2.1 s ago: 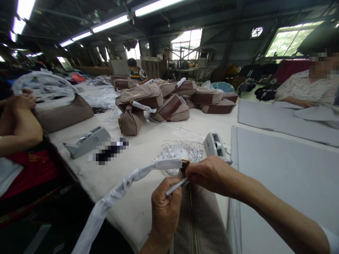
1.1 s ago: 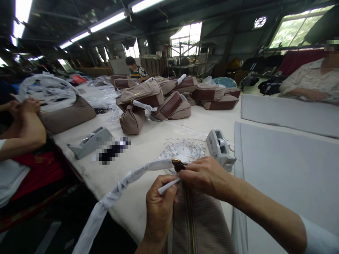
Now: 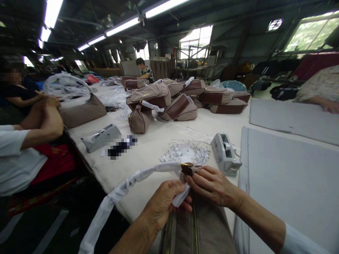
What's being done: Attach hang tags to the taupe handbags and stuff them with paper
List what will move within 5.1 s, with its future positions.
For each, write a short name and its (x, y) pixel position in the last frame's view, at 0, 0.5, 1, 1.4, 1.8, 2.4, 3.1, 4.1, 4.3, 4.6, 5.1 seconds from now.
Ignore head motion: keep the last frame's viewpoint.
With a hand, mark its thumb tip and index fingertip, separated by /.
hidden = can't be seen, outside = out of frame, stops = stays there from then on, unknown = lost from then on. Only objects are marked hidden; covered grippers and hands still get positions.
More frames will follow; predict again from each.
taupe handbag with wrapped handle: (200, 226) (206, 219) (210, 204) (208, 204) (209, 208) (206, 230) (210, 228) (216, 251) (214, 249) (208, 249) (201, 240)
small white wrapping paper: (181, 195) (192, 186) (196, 183) (194, 185) (197, 187) (199, 193) hidden (201, 197) (200, 197) (199, 198) (193, 193)
left hand: (188, 185)/(187, 190) (195, 183)/(192, 192) (198, 184)/(194, 191) (196, 186)/(193, 192) (197, 190)/(197, 195) (195, 196)/(201, 200) (200, 197)/(205, 197) (201, 198)/(200, 203) (201, 197)/(196, 205) (199, 198)/(195, 204) (193, 191)/(191, 199)
right hand: (194, 186)/(188, 183) (204, 183)/(195, 179) (235, 155)/(235, 158) (240, 166)/(244, 170) (234, 178)/(241, 183) (199, 187)/(205, 190) (203, 192)/(207, 193) (204, 204)/(212, 200) (203, 206)/(213, 201) (204, 204)/(213, 205) (204, 193)/(204, 208)

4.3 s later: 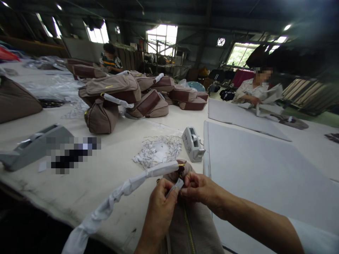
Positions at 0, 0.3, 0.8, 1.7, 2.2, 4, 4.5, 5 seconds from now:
taupe handbag with wrapped handle: (191, 224) (186, 227) (180, 222) (182, 230) (188, 227) (202, 195) hidden hidden
small white wrapping paper: (177, 186) (176, 187) (170, 184) (173, 194) (172, 200) hidden hidden hidden
left hand: (177, 185)/(174, 194) (177, 187)/(173, 193) (171, 182)/(169, 190) (175, 192)/(174, 197) (175, 192)/(175, 200) (207, 210)/(213, 198) unknown
right hand: (180, 193)/(188, 185) (180, 191)/(188, 189) (180, 181)/(181, 194) (175, 190)/(178, 200) (185, 194)/(175, 188) (216, 132)/(212, 133) (157, 154)/(160, 154) (166, 143)/(171, 146)

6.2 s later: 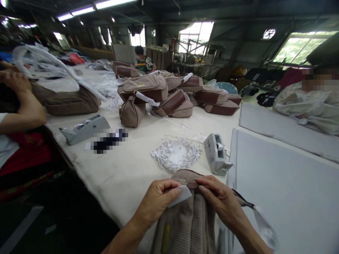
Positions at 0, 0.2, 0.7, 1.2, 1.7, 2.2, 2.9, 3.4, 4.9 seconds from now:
taupe handbag with wrapped handle: (188, 219) (187, 219) (189, 219) (183, 219) (178, 218) (171, 218) (171, 218) (167, 219) (163, 220)
small white wrapping paper: (181, 195) (177, 194) (179, 192) (184, 185) (181, 180) (174, 177) (170, 175) (166, 175) (160, 180)
left hand: (184, 189)/(185, 192) (179, 189)/(181, 191) (182, 190)/(181, 193) (189, 180)/(183, 186) (183, 176)/(180, 181) (176, 174)/(175, 179) (174, 177)/(167, 179) (170, 177)/(164, 178) (161, 182)/(164, 181)
right hand: (201, 186)/(194, 181) (201, 184)/(196, 183) (199, 187)/(193, 184) (195, 184)/(189, 170) (186, 177)/(185, 182) (180, 178)/(176, 179) (177, 176)/(176, 173) (170, 174)/(169, 170) (172, 188)/(163, 185)

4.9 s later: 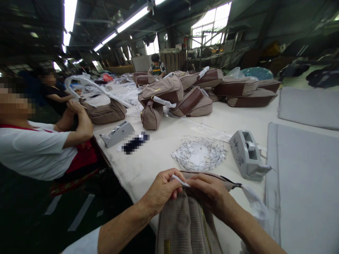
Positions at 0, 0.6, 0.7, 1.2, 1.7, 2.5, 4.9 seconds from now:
taupe handbag with wrapped handle: (185, 222) (189, 225) (188, 225) (189, 227) (192, 229) (203, 200) (199, 231)
small white wrapping paper: (181, 181) (182, 185) (180, 183) (185, 185) (189, 188) (197, 187) (197, 188)
left hand: (181, 184)/(184, 183) (183, 188)/(188, 188) (182, 186)/(186, 186) (192, 182)/(184, 188) (192, 186)/(187, 194) (197, 184)/(191, 196) (192, 187)/(190, 194)
right hand: (193, 191)/(183, 187) (191, 189)/(189, 191) (192, 190)/(189, 190) (193, 193)/(190, 192) (192, 194)/(190, 195) (267, 157)/(270, 160) (197, 193)/(200, 196)

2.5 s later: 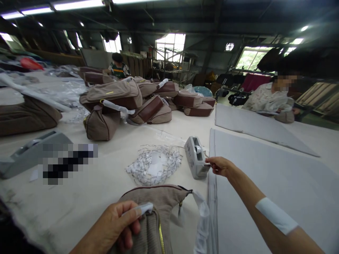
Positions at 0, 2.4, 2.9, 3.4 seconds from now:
taupe handbag with wrapped handle: (151, 222) outside outside outside
small white wrapping paper: (146, 208) (143, 211) (145, 215) (141, 219)
left hand: (145, 205)/(139, 221) (138, 212)/(135, 221) (139, 214)/(136, 222) (139, 222)/(131, 238)
right hand: (207, 158)/(209, 161) (143, 218)/(144, 223) (141, 225)/(155, 211) (141, 232)/(149, 212)

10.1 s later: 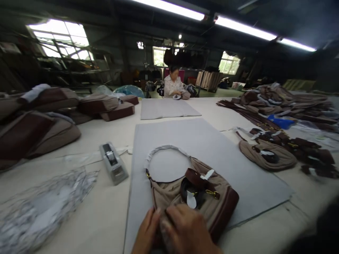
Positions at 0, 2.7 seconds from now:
taupe handbag with wrapped handle: (193, 201) outside
left hand: (159, 211)/(156, 206) outside
right hand: (173, 210)/(173, 206) outside

